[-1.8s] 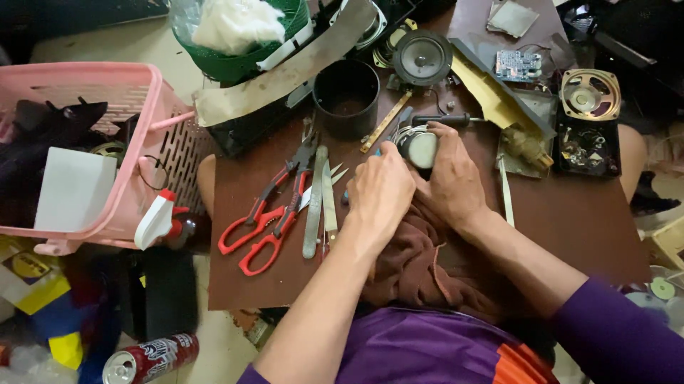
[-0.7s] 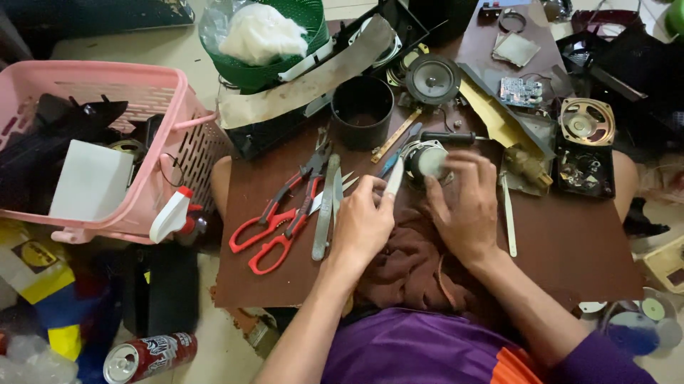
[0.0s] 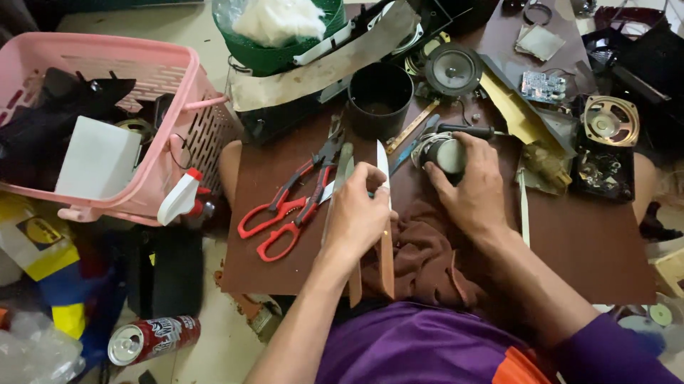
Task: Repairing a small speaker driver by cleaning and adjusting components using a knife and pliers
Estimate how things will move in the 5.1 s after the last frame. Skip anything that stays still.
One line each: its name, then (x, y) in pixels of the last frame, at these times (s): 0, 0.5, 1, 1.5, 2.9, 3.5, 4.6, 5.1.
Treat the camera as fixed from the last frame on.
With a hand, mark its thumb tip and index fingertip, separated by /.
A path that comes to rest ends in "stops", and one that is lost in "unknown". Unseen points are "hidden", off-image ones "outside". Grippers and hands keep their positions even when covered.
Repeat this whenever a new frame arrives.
pointed knife with wooden handle: (385, 219) (382, 212) (349, 188) (371, 190) (385, 198) (382, 198) (374, 191) (365, 191)
left hand: (385, 197)/(386, 185) (378, 194)/(384, 168) (382, 167)/(376, 162) (406, 178)/(405, 175) (410, 177)/(414, 171) (411, 173)/(415, 170) (409, 173)/(412, 170) (406, 175)/(410, 171)
right hand: (428, 171)/(456, 135) (426, 184)/(449, 134) stops

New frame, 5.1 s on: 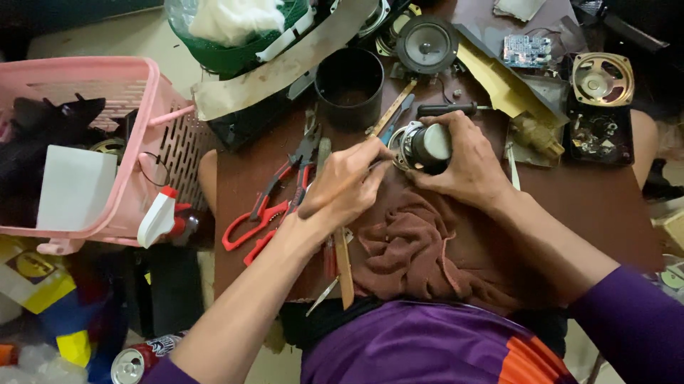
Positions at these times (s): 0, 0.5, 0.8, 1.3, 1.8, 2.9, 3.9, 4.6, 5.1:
pointed knife with wooden handle: (344, 189) (344, 194) (341, 192) (341, 188) (338, 185) (336, 202) (342, 198) (340, 204) (346, 219)
left hand: (386, 167)/(389, 162) (388, 171)/(390, 169) (385, 171)/(390, 168) (386, 165)/(389, 162) (385, 164)/(388, 160) (384, 172)/(388, 168) (398, 168)/(393, 159) (394, 170)/(398, 161) (393, 173)/(406, 169)

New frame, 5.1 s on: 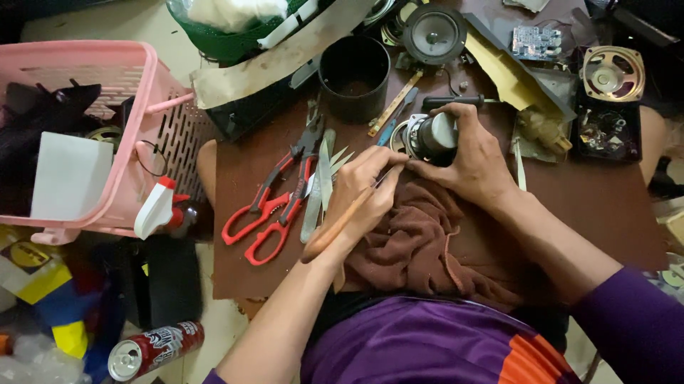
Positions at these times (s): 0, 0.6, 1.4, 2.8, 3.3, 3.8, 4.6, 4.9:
pointed knife with wooden handle: (348, 214) (273, 173) (241, 184) stops
red and grey pliers: (299, 160) (299, 160) (299, 160) (294, 175) (310, 153) (321, 167) stops
red-handled scissors: (271, 218) (271, 218) (271, 218) (271, 218) (262, 235) (291, 229) (279, 227) (279, 227)
small dark blade piece: hidden hidden hidden hidden hidden hidden (292, 185) (292, 156)
left hand: (397, 168)/(410, 165) (344, 132)/(345, 124) (287, 139)/(299, 142) (389, 144)/(362, 118) (347, 175)/(309, 149) (292, 175)/(286, 164) (294, 198)/(303, 179) (292, 159)/(290, 150)

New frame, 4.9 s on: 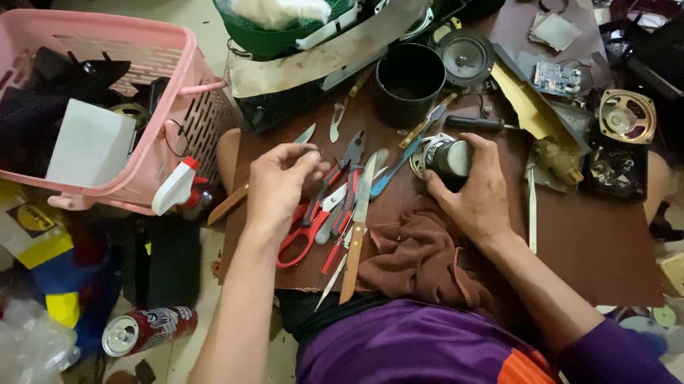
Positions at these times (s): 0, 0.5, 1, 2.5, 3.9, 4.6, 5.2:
small dark blade piece: (314, 155) (359, 158) (399, 161) (413, 158) (411, 164) hidden hidden
left hand: (315, 158)/(313, 149) (352, 163)/(349, 157) (411, 153)/(412, 152) (417, 155)/(410, 159) (415, 162)/(410, 164) (415, 155)/(409, 156) (417, 159)/(412, 163)

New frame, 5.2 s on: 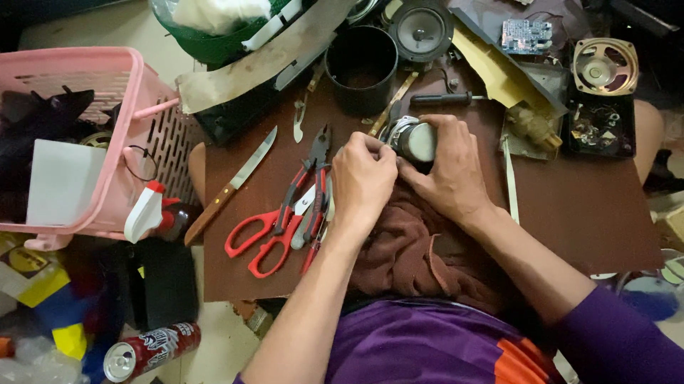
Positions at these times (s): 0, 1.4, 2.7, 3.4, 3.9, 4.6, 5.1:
left hand: (384, 151)/(383, 155) (386, 142)/(385, 145) (378, 144)/(385, 147) (384, 132)/(388, 131) (382, 135)/(388, 136) (370, 161)/(370, 158) (381, 158)/(379, 157)

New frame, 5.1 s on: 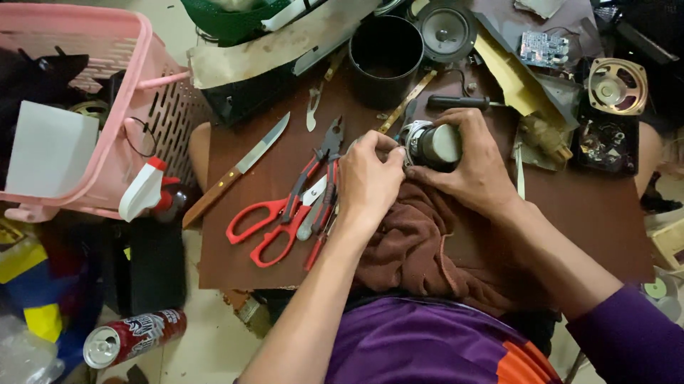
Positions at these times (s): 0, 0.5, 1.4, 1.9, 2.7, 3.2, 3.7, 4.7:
left hand: (398, 152)/(394, 151) (402, 141)/(402, 143) (396, 134)/(400, 130) (399, 140)/(399, 139) (398, 133)/(400, 131) (400, 133)/(401, 132) (395, 153)/(395, 152) (396, 151)/(396, 155)

